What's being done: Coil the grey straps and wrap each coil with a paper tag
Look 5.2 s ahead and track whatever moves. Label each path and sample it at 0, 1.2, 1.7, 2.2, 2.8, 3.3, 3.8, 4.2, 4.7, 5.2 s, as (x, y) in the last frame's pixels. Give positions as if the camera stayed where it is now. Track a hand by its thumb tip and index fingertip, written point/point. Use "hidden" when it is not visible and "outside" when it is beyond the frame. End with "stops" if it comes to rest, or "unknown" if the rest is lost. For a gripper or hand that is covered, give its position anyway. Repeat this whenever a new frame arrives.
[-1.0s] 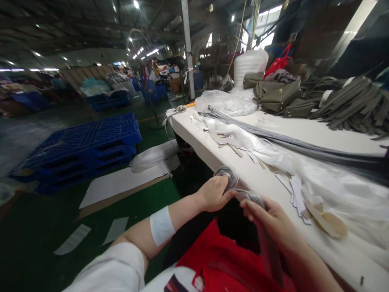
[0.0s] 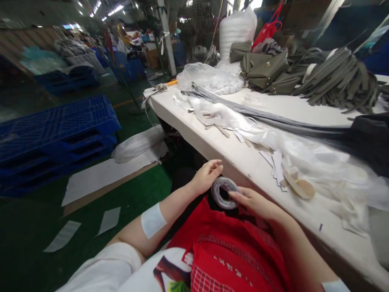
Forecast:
grey strap: (225, 193) (230, 226) (226, 229) (226, 229) (224, 227) (223, 226) (226, 229) (225, 228) (225, 223) (228, 222)
long brown paper strip: hidden hidden (317, 173) (305, 161) (298, 164) (292, 167) (304, 170) (287, 156) (268, 157) (302, 156)
left hand: (226, 170)/(228, 168) (236, 210)/(230, 218) (234, 210)/(228, 217) (234, 211)/(235, 220) (232, 207)/(232, 217) (231, 207)/(232, 216) (234, 209)/(234, 218) (232, 207)/(232, 216) stops
right hand: (229, 191)/(230, 200) (293, 185)/(288, 179) (347, 197)/(341, 200) (327, 176)/(324, 173) (267, 174)/(271, 172) (318, 187)/(315, 184) (350, 197)/(350, 185) (309, 174)/(306, 175) (277, 171)/(273, 161) (321, 172)/(315, 176)

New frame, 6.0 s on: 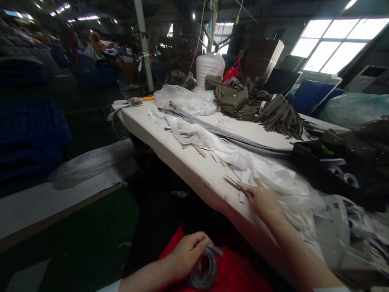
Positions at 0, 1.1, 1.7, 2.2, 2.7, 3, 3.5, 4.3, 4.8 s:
grey strap: (204, 268) (205, 264) (205, 266) (205, 272) (203, 275) (206, 278) (220, 271) (209, 279) (212, 279)
white paper tag: (235, 185) (233, 187) (244, 214) (226, 270) (214, 261) (206, 243) (219, 252) (212, 251) (216, 255)
left hand: (212, 239)/(211, 250) (212, 237)/(212, 248) (210, 240)/(212, 250) (209, 242)/(213, 252) (209, 246)/(211, 257) (215, 259)/(215, 261) (218, 262)/(214, 271) (211, 257)/(207, 255) (215, 263)/(211, 253)
right hand: (250, 193)/(246, 195) (244, 194)/(242, 196) (244, 221)/(238, 219) (232, 274)/(232, 275) (211, 261)/(215, 265) (214, 250)/(217, 255) (217, 236)/(215, 238) (213, 257)/(211, 256) (216, 258)/(215, 261)

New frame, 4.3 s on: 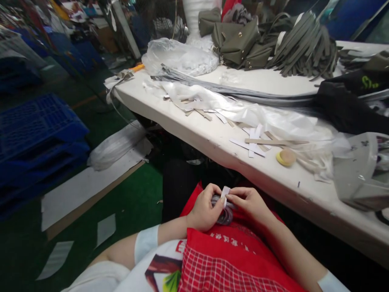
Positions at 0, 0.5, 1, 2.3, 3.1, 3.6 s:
grey strap: (224, 212) (226, 212) (228, 212) (250, 193) (237, 184) (229, 179)
white paper tag: (225, 195) (229, 197) (229, 203) (250, 199) (238, 189) (230, 184)
left hand: (224, 198)/(221, 198) (228, 202)/(224, 196) (230, 208)/(227, 198) (256, 195)/(250, 193) (239, 186)/(239, 181) (230, 181)/(230, 177)
right hand: (227, 198)/(224, 198) (229, 198)/(228, 201) (230, 201)/(232, 204) outside (256, 198)/(256, 207) (232, 187)/(238, 199)

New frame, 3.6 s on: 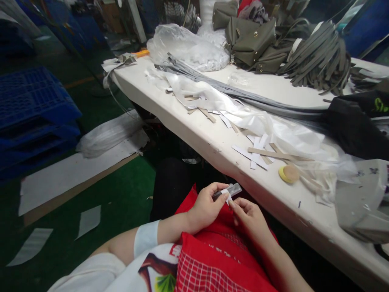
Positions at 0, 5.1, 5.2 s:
left hand: (228, 194)/(228, 188) (205, 191)/(201, 127) (211, 182)/(210, 173)
right hand: (230, 201)/(234, 214) (228, 175)/(225, 170) (228, 174)/(225, 169)

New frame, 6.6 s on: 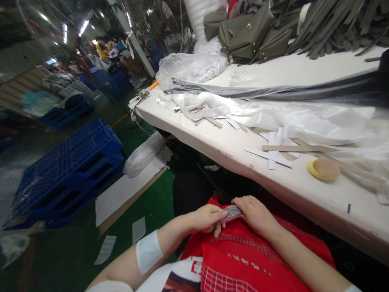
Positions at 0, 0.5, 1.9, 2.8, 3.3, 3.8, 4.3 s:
grey strap: (232, 213) (225, 177) (228, 187) (231, 185) (206, 177) (216, 185) (224, 189)
left hand: (230, 211)/(224, 228) (227, 171)/(237, 171) (217, 189)/(225, 206) (223, 184)/(229, 204) (216, 193)/(217, 182) (203, 166)/(227, 187) (222, 186)/(222, 205)
right hand: (235, 210)/(234, 210) (233, 199)/(228, 203) (243, 182)/(242, 173) (247, 189)/(238, 168) (229, 217)/(225, 232) (223, 197)/(220, 199) (247, 185)/(244, 185)

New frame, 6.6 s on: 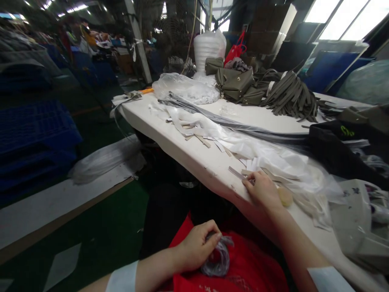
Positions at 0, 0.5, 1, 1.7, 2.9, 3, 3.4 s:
grey strap: (216, 257) (219, 260) (216, 271) (222, 268) stops
white paper tag: (238, 174) (227, 254) (227, 248) (227, 240) stops
left hand: (220, 236)/(218, 242) (224, 231)/(230, 241) (225, 237)/(229, 250) (225, 243)/(222, 257) (223, 241)/(222, 258) (223, 240)/(222, 257) (226, 243)/(224, 259)
right hand: (245, 180)/(247, 182) (245, 262)/(264, 284) (224, 251)/(230, 262) (225, 238)/(228, 244) (231, 243)/(234, 253) (231, 242)/(234, 253) (240, 237)/(238, 241)

